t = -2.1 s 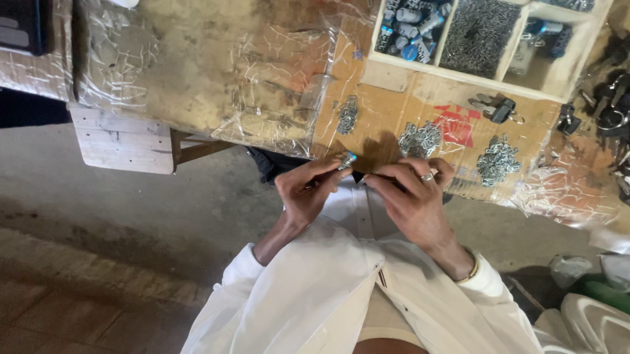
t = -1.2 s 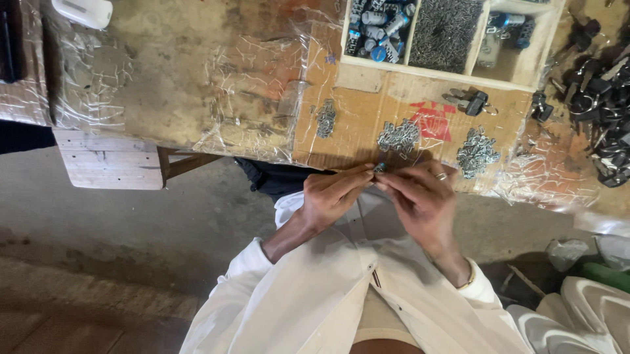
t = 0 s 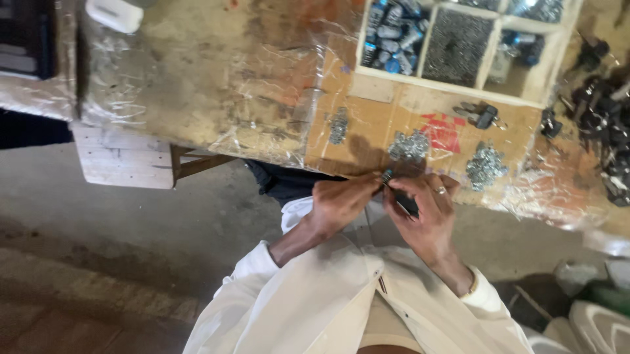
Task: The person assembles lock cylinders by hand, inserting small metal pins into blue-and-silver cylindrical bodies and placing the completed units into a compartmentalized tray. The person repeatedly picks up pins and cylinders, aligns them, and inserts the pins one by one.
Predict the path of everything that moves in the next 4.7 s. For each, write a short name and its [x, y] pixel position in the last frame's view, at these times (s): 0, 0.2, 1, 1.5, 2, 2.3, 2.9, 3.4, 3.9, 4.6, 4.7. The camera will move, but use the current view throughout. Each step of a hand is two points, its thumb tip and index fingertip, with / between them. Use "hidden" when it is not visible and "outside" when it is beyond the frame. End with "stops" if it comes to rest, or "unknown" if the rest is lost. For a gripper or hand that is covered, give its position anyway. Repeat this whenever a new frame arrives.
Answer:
blue-and-silver lock cylinder: [386, 177] [394, 181] [404, 187] [396, 188] [383, 186] [385, 186] hidden hidden hidden hidden hidden
black-headed keys on ring: [482, 116] [482, 116] [510, 222] [421, 199] [442, 180] [417, 191] hidden hidden hidden hidden hidden
black-headed keys on ring: [550, 124] [550, 124] [550, 124] [550, 124] [550, 124] [550, 124] [550, 124] [549, 131] [587, 145] [480, 115] [480, 120]
left hand: [372, 185]/[374, 178] [376, 190]/[384, 184] [398, 191]/[401, 179] [389, 185]/[395, 180] [378, 185]/[380, 177] [376, 187]/[376, 179] [367, 179]/[361, 166] [384, 119]/[389, 104] [486, 40]/[510, 38] [485, 55]/[497, 49] [489, 54]/[501, 48]
right hand: [386, 191]/[395, 182] [400, 194]/[407, 173] [494, 182]/[499, 169] [410, 201]/[413, 188] [423, 183]/[429, 176] [395, 193]/[401, 183] outside [542, 145]/[553, 124] [568, 134]/[574, 130] [470, 131]/[475, 110] [477, 125]/[481, 108]

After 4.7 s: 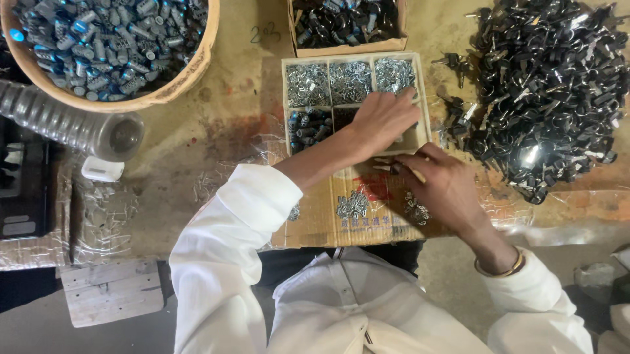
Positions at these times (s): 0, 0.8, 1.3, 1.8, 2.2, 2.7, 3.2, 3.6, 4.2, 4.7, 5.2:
blue-and-silver lock cylinder: hidden [345, 124] [349, 128] [350, 131] [348, 133] [349, 134] [351, 135] [351, 137] [351, 129] [353, 129] [350, 136]
left hand: [393, 120]/[398, 115] [342, 135]/[340, 116] [345, 140]/[344, 121] [347, 140]/[343, 125] [348, 141]/[345, 125] [350, 143]/[345, 127] [350, 144]/[347, 129] [350, 145]/[346, 131] [344, 140]/[343, 126] [345, 140]/[344, 126] [349, 145]/[345, 131]
right hand: [401, 171]/[398, 159] [362, 130]/[359, 121] [367, 125]/[366, 117] [364, 130]/[357, 122] [360, 131]/[354, 122] [359, 134]/[356, 124] [363, 136]/[358, 127] [365, 137]/[358, 129] [363, 134]/[362, 123] [369, 127]/[369, 117] [360, 139]/[350, 132]

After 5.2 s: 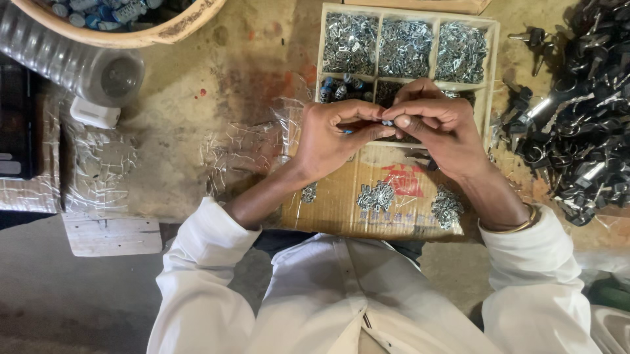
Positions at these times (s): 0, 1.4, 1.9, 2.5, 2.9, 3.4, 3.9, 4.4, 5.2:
blue-and-silver lock cylinder: [388, 121] [394, 114] [392, 116] [388, 118] [395, 113] [393, 113] [393, 111] [390, 113] [301, 214]
left hand: [383, 130]/[382, 112] [381, 121]/[384, 105] [381, 124]/[383, 106] [381, 125]/[382, 111] [379, 122]/[381, 108] [378, 123]/[380, 109] [378, 121]/[380, 107] [378, 122]/[376, 107] [299, 224]/[290, 211]
right hand: [397, 124]/[389, 115] [410, 102]/[415, 97] [401, 109]/[398, 106] [399, 113]/[394, 108] [407, 107]/[403, 95] [410, 111]/[407, 102] [409, 107]/[408, 98] [430, 185]/[426, 174] [342, 225]/[346, 188]

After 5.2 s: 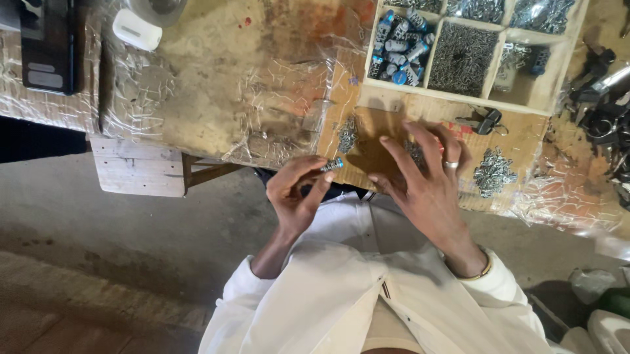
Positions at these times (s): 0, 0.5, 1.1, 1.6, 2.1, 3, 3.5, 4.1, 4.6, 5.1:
blue-and-silver lock cylinder: [332, 165] [358, 182] [392, 184] [386, 186] [382, 185] [388, 184] [393, 190] [376, 181] [384, 180] [366, 178]
left hand: [329, 176]/[321, 161] [356, 193]/[351, 179] [384, 195]/[383, 181] [378, 194]/[378, 183] [374, 194]/[374, 181] [381, 195]/[379, 181] [383, 199]/[383, 191] [370, 193]/[367, 179] [376, 194]/[374, 179] [359, 190]/[357, 176]
right hand: [371, 183]/[384, 143] [387, 212]/[383, 201] [404, 190]/[413, 172] [459, 172]/[472, 160] [432, 201]/[455, 180] [407, 197]/[408, 185] [404, 203]/[406, 190] [406, 213]/[412, 207] [395, 189]/[405, 178] [379, 182]/[375, 161]

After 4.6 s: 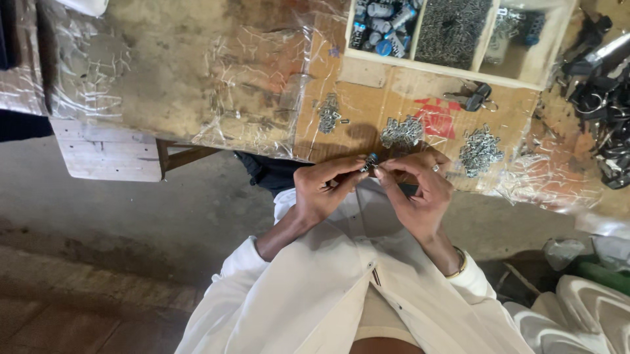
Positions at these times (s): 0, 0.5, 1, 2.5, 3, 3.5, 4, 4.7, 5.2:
blue-and-silver lock cylinder: [369, 162] [351, 160] [352, 158] [365, 167] [372, 166] [372, 167] [370, 168] [368, 165] [382, 181]
left hand: [361, 176]/[359, 161] [344, 173]/[341, 158] [346, 171]/[343, 158] [360, 179]/[356, 165] [364, 177]/[361, 163] [361, 177]/[363, 164] [363, 177]/[361, 166] [360, 176]/[358, 162] [367, 191]/[376, 185]
right hand: [381, 171]/[391, 159] [365, 164]/[360, 142] [375, 185]/[370, 180] [392, 184]/[397, 180] [382, 176]/[386, 169] [377, 177]/[391, 167] [383, 183]/[384, 167] [378, 177]/[386, 166] [379, 198]/[391, 182]

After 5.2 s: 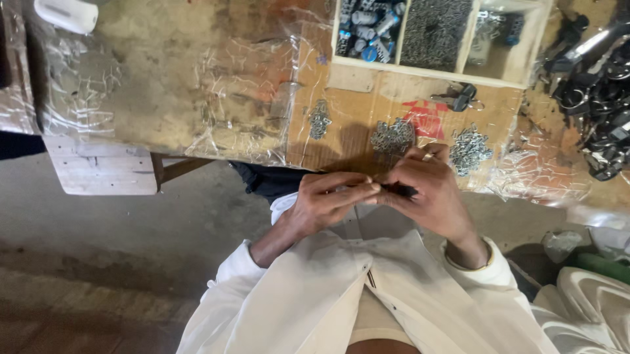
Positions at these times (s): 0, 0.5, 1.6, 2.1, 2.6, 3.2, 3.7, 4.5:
black-headed keys on ring: [461, 96] [485, 139] hidden hidden hidden hidden hidden hidden
blue-and-silver lock cylinder: [515, 29] [515, 29] [515, 29] [515, 29] hidden hidden [504, 30] [418, 27]
black-headed keys on ring: hidden hidden [570, 95] [560, 93] [541, 106] [533, 99] [527, 114] [449, 104]
left hand: [362, 194]/[371, 188] [368, 181]/[365, 164] [370, 180]/[360, 169] [362, 168]/[362, 161] [485, 32]/[490, 30] [482, 32]/[479, 35] [505, 32]/[514, 14] [403, 45]/[412, 16]
right hand: [375, 200]/[385, 184] [467, 143]/[483, 130] outside [574, 78]/[571, 76] [532, 109]/[544, 100] [531, 98]/[535, 80] [513, 117]/[528, 114] [430, 49]/[439, 38]

